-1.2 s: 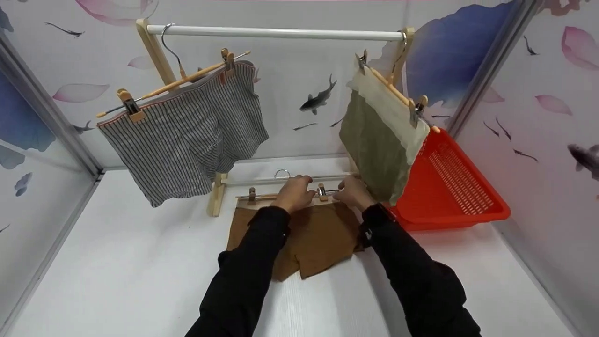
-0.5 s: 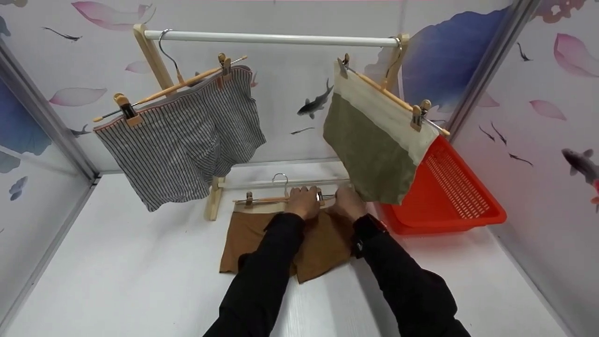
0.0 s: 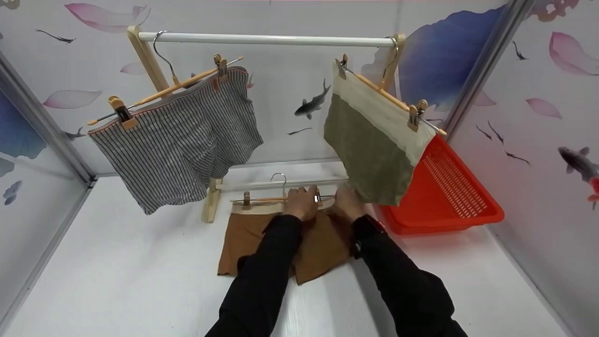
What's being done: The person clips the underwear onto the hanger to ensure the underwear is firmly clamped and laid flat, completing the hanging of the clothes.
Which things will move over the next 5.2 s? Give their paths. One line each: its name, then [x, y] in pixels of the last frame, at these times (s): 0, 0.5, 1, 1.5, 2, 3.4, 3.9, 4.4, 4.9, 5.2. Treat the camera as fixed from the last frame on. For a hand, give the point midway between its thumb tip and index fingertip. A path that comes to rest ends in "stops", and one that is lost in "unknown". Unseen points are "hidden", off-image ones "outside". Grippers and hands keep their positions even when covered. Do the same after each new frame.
wooden clip hanger: [284, 198] [283, 198] [286, 198] [283, 191] [281, 185] [280, 186] [281, 187] stops
left hand: [322, 198] [320, 196] [322, 188] [321, 179] [317, 169] [315, 169] [317, 172] [317, 175] [312, 184] [299, 189]

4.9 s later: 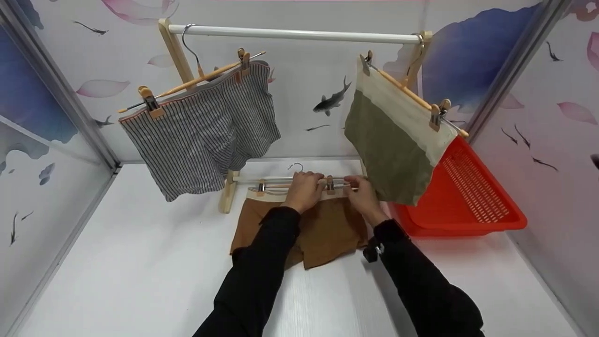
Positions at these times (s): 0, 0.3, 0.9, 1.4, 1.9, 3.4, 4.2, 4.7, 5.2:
brown underwear with beige waistband: [301, 225] [301, 226] [301, 227] [300, 228] [301, 228] [313, 219] [325, 204] [326, 179] [294, 172]
wooden clip hanger: [298, 185] [297, 186] [297, 187] [297, 189] [298, 189] [298, 173] [312, 151] [318, 118] [307, 99]
left hand: [328, 181] [314, 185] [306, 191] [304, 194] [304, 194] [303, 174] [316, 145] [323, 118] [317, 97]
right hand: [349, 184] [344, 183] [329, 193] [328, 198] [328, 199] [338, 173] [341, 158] [341, 139] [318, 132]

